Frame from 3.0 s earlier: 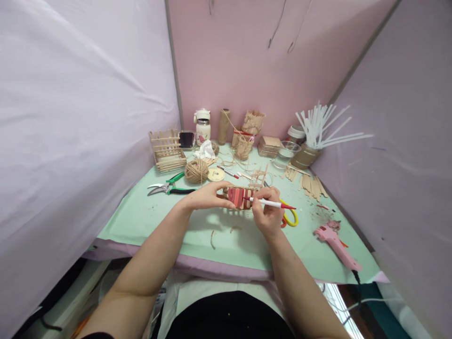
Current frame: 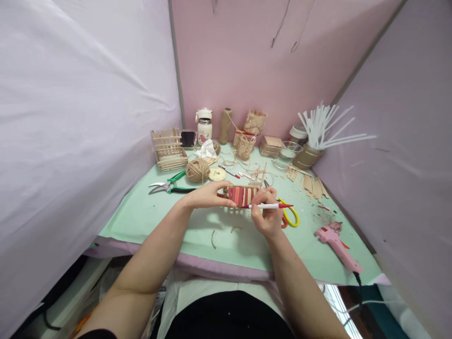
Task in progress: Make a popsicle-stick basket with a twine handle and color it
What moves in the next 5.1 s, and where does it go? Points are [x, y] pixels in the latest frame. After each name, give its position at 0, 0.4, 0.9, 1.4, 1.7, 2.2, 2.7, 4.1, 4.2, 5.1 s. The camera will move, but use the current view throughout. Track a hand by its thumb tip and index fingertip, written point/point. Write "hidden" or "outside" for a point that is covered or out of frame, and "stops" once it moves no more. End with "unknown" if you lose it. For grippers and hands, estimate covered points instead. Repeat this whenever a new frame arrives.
right hand: [252, 204]/[255, 208] [252, 204]/[255, 208] [255, 200]/[257, 203] [255, 199]/[257, 202] [252, 203]/[255, 208] [255, 199]/[257, 204] [256, 197]/[257, 200] [256, 194]/[257, 196] stops

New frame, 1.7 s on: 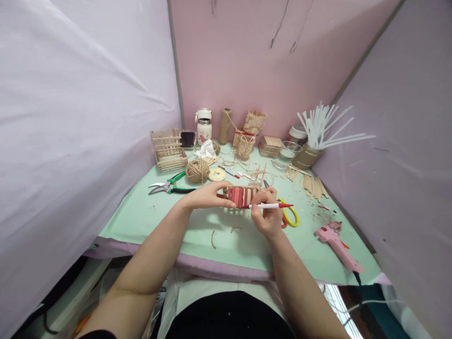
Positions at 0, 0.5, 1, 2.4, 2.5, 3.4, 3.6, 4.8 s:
right hand: [252, 203]/[255, 208] [254, 199]/[257, 204] [256, 198]/[257, 201] stops

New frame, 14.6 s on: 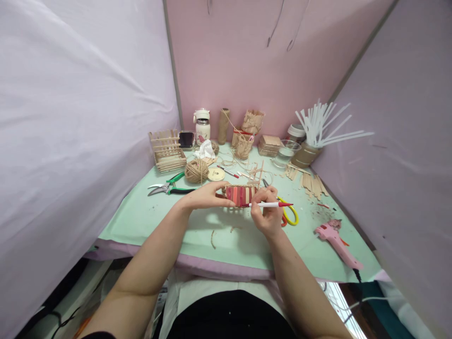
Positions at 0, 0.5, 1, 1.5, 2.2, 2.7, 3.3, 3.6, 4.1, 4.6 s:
white and red dual-tip marker: [269, 204] [269, 204] [271, 202] [271, 203] [269, 205] [269, 200] [270, 201] [270, 205] [270, 201] [280, 205]
right hand: [252, 202]/[255, 207] [252, 202]/[256, 207] [253, 198]/[256, 201] [253, 199]/[256, 204] [252, 202]/[255, 206] [254, 194]/[253, 195] [254, 195]/[254, 197] [252, 200]/[255, 204] [255, 196]/[255, 197] [262, 198]/[264, 204]

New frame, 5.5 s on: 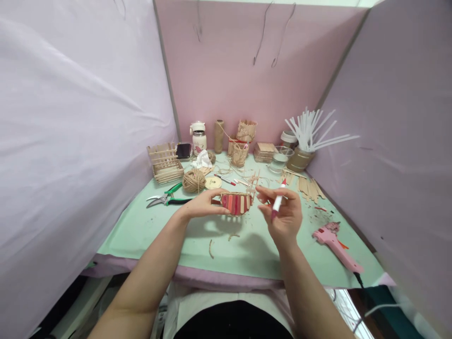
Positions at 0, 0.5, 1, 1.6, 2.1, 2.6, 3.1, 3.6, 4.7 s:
white and red dual-tip marker: [278, 201] [281, 199] [277, 202] [273, 204] [272, 206] stops
left hand: [231, 213]/[235, 199] [232, 212]/[234, 198] [234, 220]/[232, 199] [234, 218]/[228, 206] [236, 220]/[228, 206] stops
right hand: [260, 206]/[274, 195] [268, 195]/[266, 193] [261, 199]/[259, 199] [258, 199]/[258, 200] [257, 202]/[257, 201] [256, 206]/[255, 207] [256, 204]/[256, 206] stops

